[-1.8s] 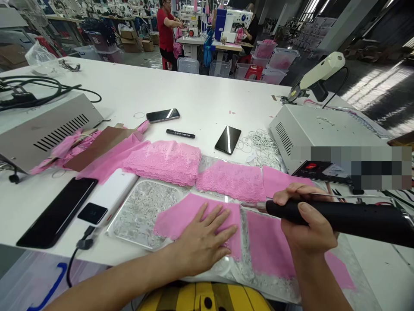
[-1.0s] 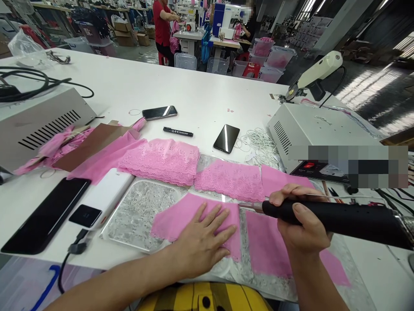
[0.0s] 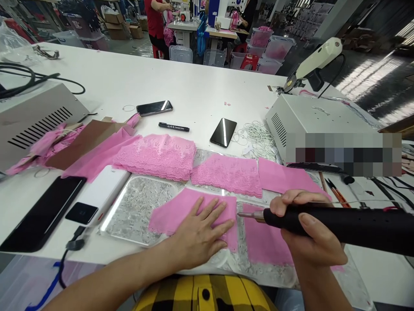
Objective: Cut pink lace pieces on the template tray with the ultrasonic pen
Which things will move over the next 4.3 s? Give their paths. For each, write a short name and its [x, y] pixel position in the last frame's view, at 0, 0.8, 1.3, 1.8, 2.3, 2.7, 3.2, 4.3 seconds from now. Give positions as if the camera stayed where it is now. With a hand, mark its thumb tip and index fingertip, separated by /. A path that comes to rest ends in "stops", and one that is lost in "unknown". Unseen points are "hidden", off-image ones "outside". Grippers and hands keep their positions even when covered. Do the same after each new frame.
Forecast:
black ultrasonic pen: [336, 226] [343, 237] [342, 251] [312, 225] [280, 202] [276, 200] [258, 197] [223, 184]
left hand: [228, 245]/[235, 221] [227, 248]/[236, 222] [228, 248]/[236, 222] [222, 249]/[227, 221] [185, 232]/[190, 210] [182, 234]/[185, 212] [172, 235]/[177, 214] [157, 250]/[164, 227]
right hand: [302, 214]/[298, 203] [307, 225]/[302, 214] [302, 237]/[298, 227] [299, 216]/[296, 205] [254, 193]/[253, 185] [252, 193]/[252, 188] [235, 188]/[234, 182] [205, 180]/[207, 173]

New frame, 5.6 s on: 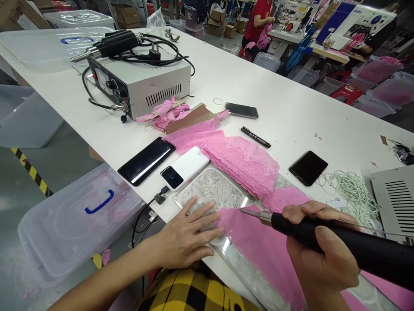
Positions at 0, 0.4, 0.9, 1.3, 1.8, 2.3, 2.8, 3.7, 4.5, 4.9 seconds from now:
black ultrasonic pen: [336, 244] [326, 241] [314, 240] [306, 243] [330, 251] hidden outside outside outside outside
left hand: [212, 252]/[223, 231] [211, 254]/[221, 232] [211, 260]/[222, 239] [211, 263]/[222, 243] [208, 260]/[221, 240] [280, 290]/[302, 295] outside outside outside outside
right hand: [316, 227]/[318, 220] [305, 225]/[307, 220] [292, 225]/[294, 217] [282, 227]/[285, 219] [299, 232]/[300, 225] unknown

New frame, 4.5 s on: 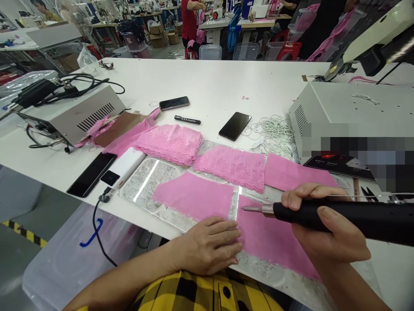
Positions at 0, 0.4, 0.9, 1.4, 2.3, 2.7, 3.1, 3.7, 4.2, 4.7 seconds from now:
black ultrasonic pen: [340, 218] [330, 217] [332, 220] [337, 230] outside [398, 232] outside outside outside outside
left hand: [240, 263]/[244, 247] [240, 264]/[243, 247] [238, 262]/[243, 247] [239, 262]/[243, 247] [245, 229]/[249, 212] [244, 229]/[248, 211] [241, 225]/[248, 211] [239, 224]/[248, 211] stops
right hand: [317, 206]/[315, 197] [305, 206]/[303, 199] [306, 210]/[304, 204] [307, 221]/[302, 213] [360, 219]/[360, 209] [341, 213]/[344, 206] outside [393, 233]/[395, 219] outside outside

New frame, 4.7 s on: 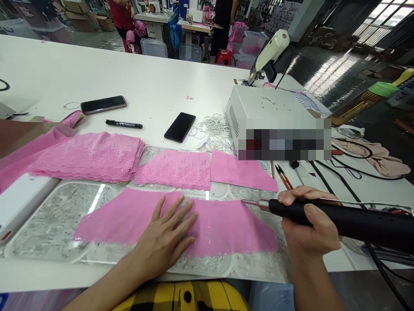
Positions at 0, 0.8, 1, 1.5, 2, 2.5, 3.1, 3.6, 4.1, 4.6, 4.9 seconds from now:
black ultrasonic pen: [336, 218] [374, 243] [375, 241] [391, 246] [401, 261] outside outside outside outside outside outside
right hand: [307, 209]/[308, 201] [333, 228]/[334, 217] [327, 225]/[329, 215] [339, 227]/[337, 218] [356, 243]/[351, 231] [376, 253]/[373, 241] [378, 260]/[378, 252] [400, 284]/[395, 269] [400, 279]/[394, 266] [397, 278]/[387, 265] [396, 278]/[388, 267]

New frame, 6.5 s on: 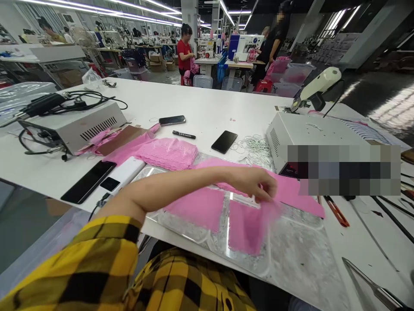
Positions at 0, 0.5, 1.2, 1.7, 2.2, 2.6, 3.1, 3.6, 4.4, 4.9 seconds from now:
lined pink lace piece: [196, 207] [196, 207] hidden hidden [180, 197] [168, 128] hidden hidden hidden hidden
lined pink lace piece: [251, 225] [198, 207] [197, 208] [193, 206] [195, 196] [179, 129] [165, 150] stops
thin pink lace piece: hidden hidden hidden hidden hidden hidden [221, 173] [221, 173] [213, 171] [191, 198]
left hand: [269, 202]/[264, 202] [168, 189]/[167, 191] [160, 196]/[161, 200] [152, 203]/[161, 197] [154, 181]/[155, 184] [146, 130]/[147, 134] [178, 165]/[178, 168] [204, 173]/[205, 168] [202, 161]/[201, 163] [164, 189]/[162, 195]

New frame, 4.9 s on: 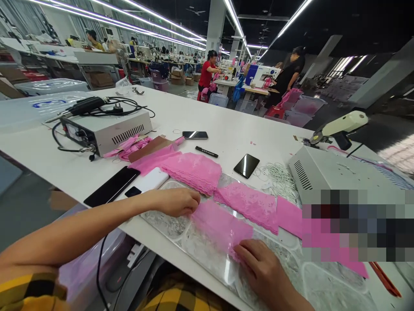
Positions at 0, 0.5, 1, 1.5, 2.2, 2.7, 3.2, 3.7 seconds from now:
thin pink lace piece: [249, 203] [249, 203] [249, 198] [299, 198] [311, 284] [308, 290] stops
left hand: [190, 210]/[188, 217] [219, 192]/[219, 197] [246, 187]/[245, 188] [287, 218]/[274, 213] [282, 287]/[283, 281] [279, 256]/[283, 255] [288, 224]/[287, 217] [293, 223]/[289, 216]
right hand: [248, 254]/[235, 252] [234, 205]/[234, 205] [249, 183]/[249, 186] [344, 184]/[330, 190] outside outside [367, 283]/[356, 281] [336, 261]/[325, 256]

